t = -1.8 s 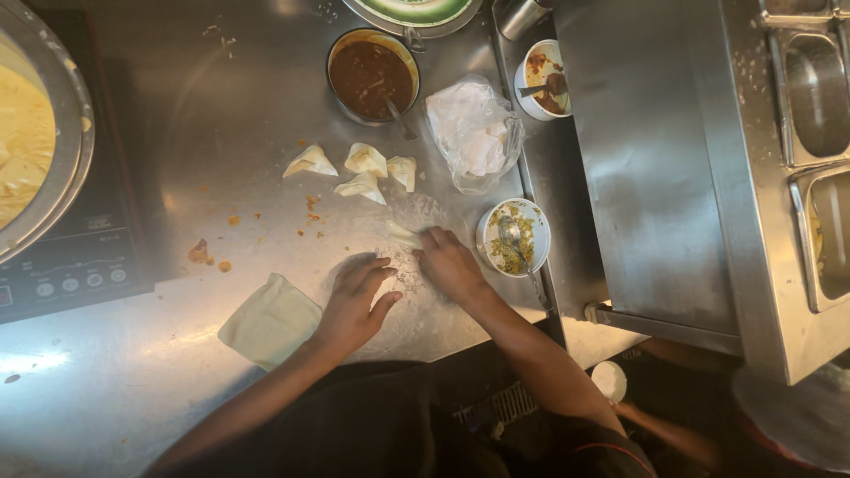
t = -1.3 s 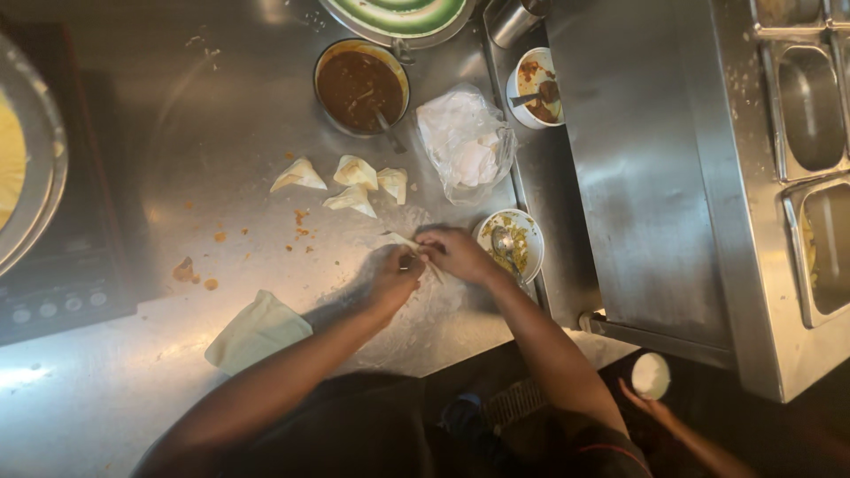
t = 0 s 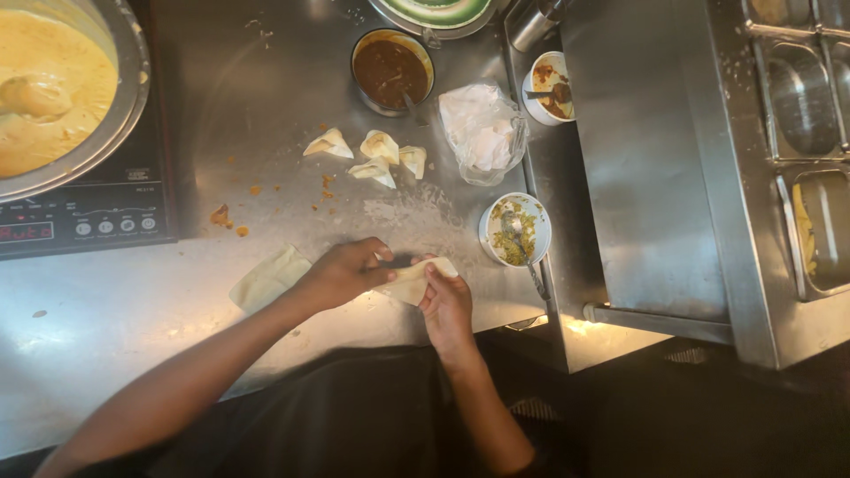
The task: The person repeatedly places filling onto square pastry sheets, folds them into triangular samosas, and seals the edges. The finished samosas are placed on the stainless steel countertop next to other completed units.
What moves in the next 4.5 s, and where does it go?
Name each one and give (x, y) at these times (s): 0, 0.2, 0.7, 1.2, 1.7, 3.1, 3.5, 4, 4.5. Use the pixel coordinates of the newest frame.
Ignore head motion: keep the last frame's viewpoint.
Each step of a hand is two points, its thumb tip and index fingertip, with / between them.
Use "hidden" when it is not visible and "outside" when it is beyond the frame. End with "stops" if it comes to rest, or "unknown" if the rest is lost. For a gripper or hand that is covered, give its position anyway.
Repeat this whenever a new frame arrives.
folded pastry samosa: (417, 279) (412, 266) (406, 249) (403, 249) (407, 250) (411, 268) (403, 264) (416, 268) (421, 277)
left hand: (387, 279)/(383, 260) (361, 240)/(384, 256) (390, 234)/(402, 231) (370, 232)/(386, 226) (384, 237)/(380, 217) (408, 258)/(400, 261) (401, 256)/(399, 249) (411, 255)/(404, 252) (412, 267)/(418, 257)
right hand: (432, 268)/(425, 259) (439, 259)/(428, 253) (430, 254)/(425, 249) (429, 250)/(417, 241) (436, 251)/(425, 247) (420, 263)/(420, 252) (417, 270)/(424, 254) (427, 270)/(420, 256) (431, 275)/(425, 265)

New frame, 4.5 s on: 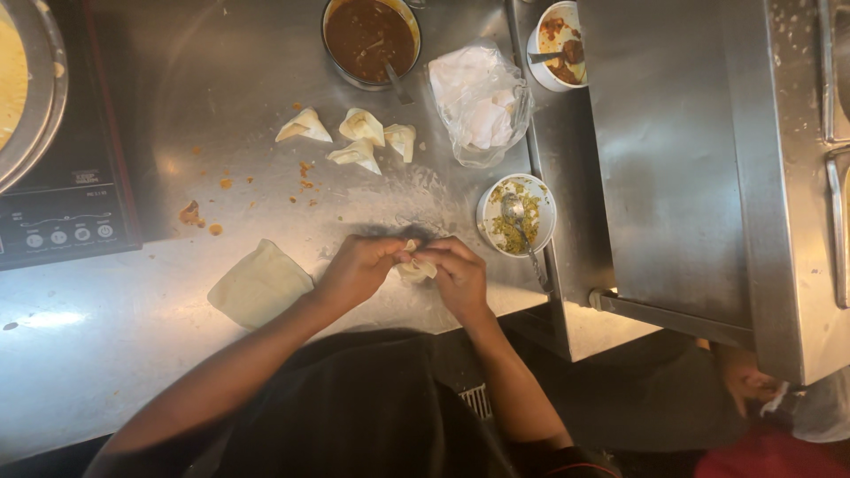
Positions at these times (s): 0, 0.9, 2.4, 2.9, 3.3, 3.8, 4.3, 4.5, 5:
folded pastry samosa: (414, 266) (416, 269) (392, 227) (341, 229) (304, 227) (270, 226) stops
left hand: (403, 256)/(411, 245) (420, 263)/(400, 267) (387, 224)/(388, 212) (338, 228)/(339, 215) (313, 228)/(308, 218) (275, 236)/(261, 209) (281, 231)/(274, 206) (279, 235)/(266, 207) (280, 229)/(266, 202)
right hand: (425, 262)/(419, 252) (427, 255)/(426, 234) (401, 223)/(404, 206) (360, 223)/(362, 206) (330, 227)/(324, 211) (301, 225)/(292, 212) (293, 237)/(289, 215) stops

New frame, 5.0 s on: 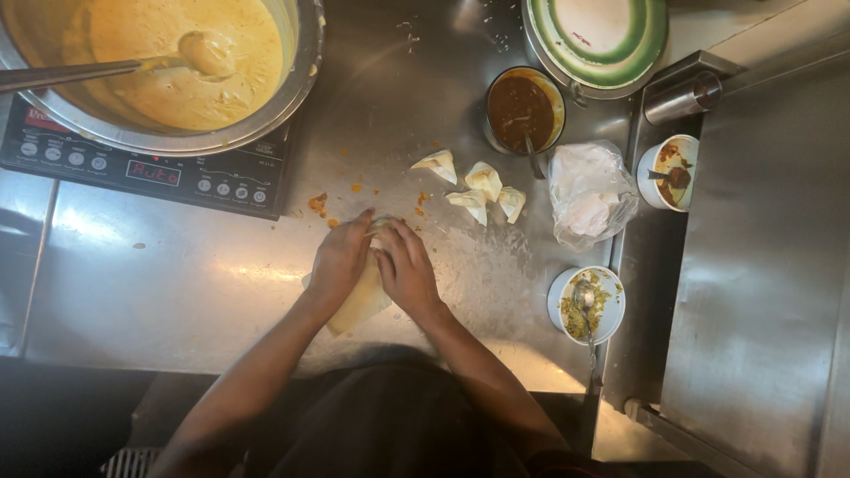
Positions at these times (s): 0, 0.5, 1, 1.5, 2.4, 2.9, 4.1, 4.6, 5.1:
folded pastry samosa: (377, 231) (380, 232) (380, 232) (381, 225) (390, 235) (394, 240) (382, 236) stops
square pastry sheet: (360, 295) (360, 295) (360, 295) (360, 295) (360, 295) (360, 295) (433, 354) (474, 294) (478, 279)
left hand: (368, 237)/(370, 210) (347, 252)/(333, 225) (337, 270)/(327, 248) (390, 229)/(390, 217) (387, 229)/(402, 215) (376, 234)/(395, 212) (408, 338)/(419, 322) (470, 273)/(464, 267) (461, 258)/(453, 252)
right hand: (377, 254)/(384, 228) (382, 279)/(401, 246) (383, 269)/(404, 245) (402, 220)/(401, 201) (406, 236)/(405, 226) (407, 249)/(406, 242) (439, 353)/(437, 342) (486, 293)/(485, 285) (499, 276)/(504, 266)

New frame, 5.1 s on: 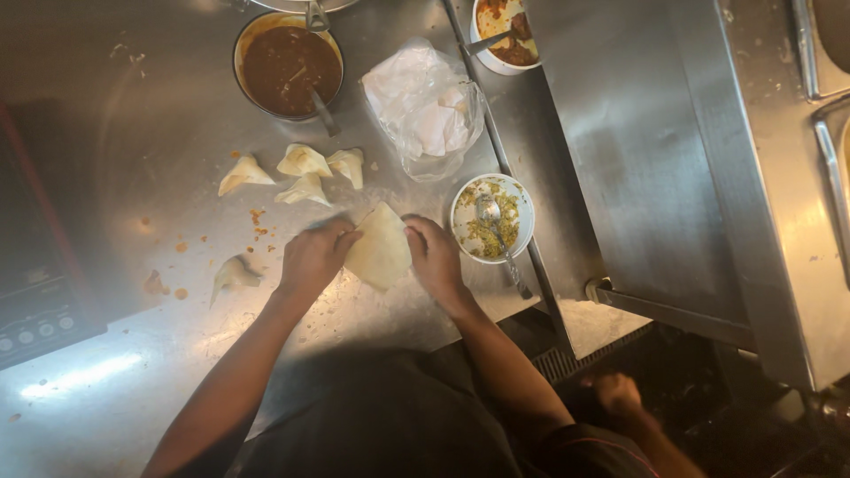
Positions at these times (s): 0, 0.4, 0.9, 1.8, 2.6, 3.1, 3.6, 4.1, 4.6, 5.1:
square pastry sheet: (379, 247) (358, 243) stops
white bowl of green filling: (491, 219) (491, 219) (491, 219) (484, 216) (466, 197) (463, 192) (464, 192) (466, 189) (464, 187) (466, 180)
metal filling spoon: (502, 242) (502, 242) (502, 242) (502, 240) (483, 228) (471, 220) (480, 212) (481, 196) (470, 225) (482, 216)
left hand: (358, 234)/(351, 231) (335, 231)/(328, 214) (310, 217)/(302, 204) (440, 213)/(433, 206) (425, 197)/(420, 191) (426, 196)/(421, 190) (426, 209)/(419, 204) (425, 208)/(420, 193) (420, 200)/(420, 181) (416, 207)/(412, 191)
right hand: (407, 229)/(407, 217) (363, 227)/(368, 197) (425, 274)/(432, 251) (514, 255)/(505, 242) (478, 262)/(475, 251) (497, 231)/(483, 230) (494, 246)/(487, 233) (488, 224)/(483, 212) (494, 246)/(482, 238) (513, 231)/(500, 225)

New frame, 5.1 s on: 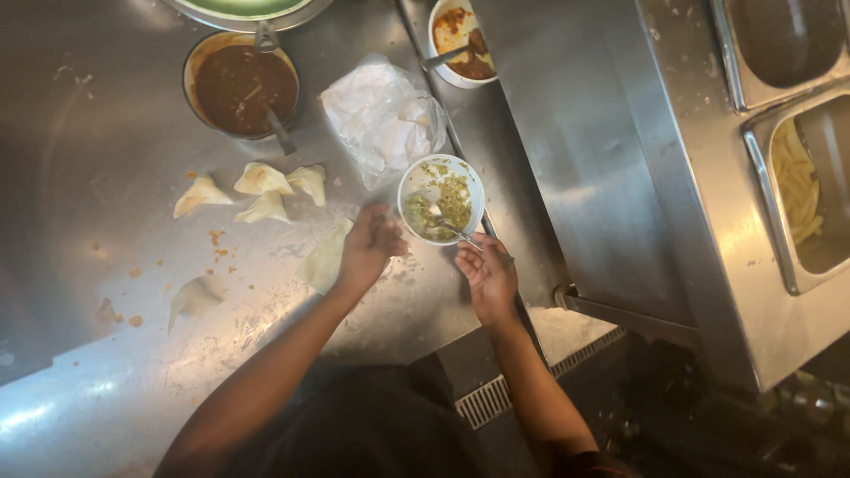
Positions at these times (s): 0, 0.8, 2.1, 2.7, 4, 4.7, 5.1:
metal filling spoon: (457, 231) (396, 288) (370, 313) (464, 212) (430, 231) stops
left hand: (392, 224)/(388, 207) (321, 281)/(323, 273) (344, 289)/(335, 273) (346, 289)/(346, 273) (335, 289)/(345, 285) (342, 292)/(344, 281) (332, 288)/(345, 279)
right hand: (489, 243)/(477, 238) (435, 287)/(423, 282) (411, 328)/(390, 314) (492, 232)/(488, 220) (360, 284)/(355, 275) (356, 286)/(351, 277) (364, 285)/(360, 279)

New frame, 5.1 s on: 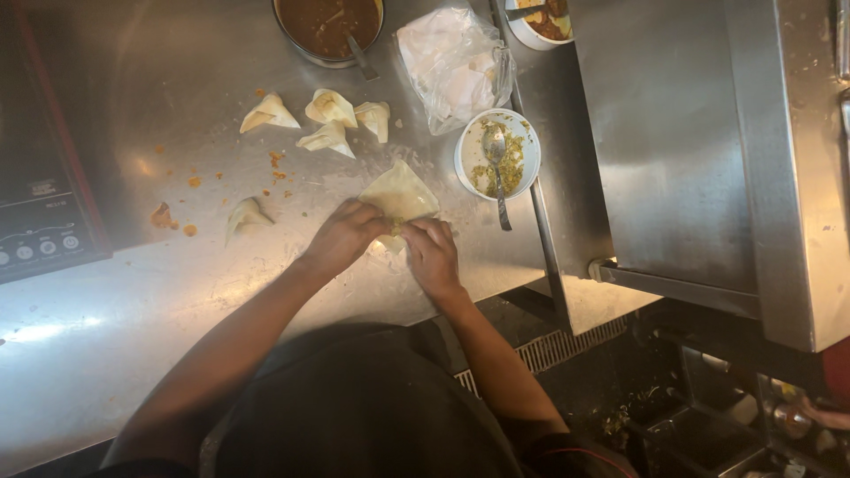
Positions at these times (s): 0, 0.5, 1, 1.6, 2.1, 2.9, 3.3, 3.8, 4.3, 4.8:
left hand: (374, 234)/(388, 227) (368, 241)/(365, 222) (365, 240)/(365, 223) (362, 204)/(351, 174) (380, 257)/(388, 245) (385, 251)/(391, 243) (383, 236)/(390, 226) (393, 224)/(392, 210) (388, 234)/(396, 215) (389, 232)/(393, 215)
right hand: (406, 235)/(404, 228) (400, 258)/(403, 248) (396, 253)/(398, 247) (407, 162)/(407, 150) (422, 243)/(425, 233) (400, 241)/(400, 235) (399, 236)/(399, 228) (402, 219)/(404, 208) (405, 211)/(405, 206) (400, 228)/(397, 214)

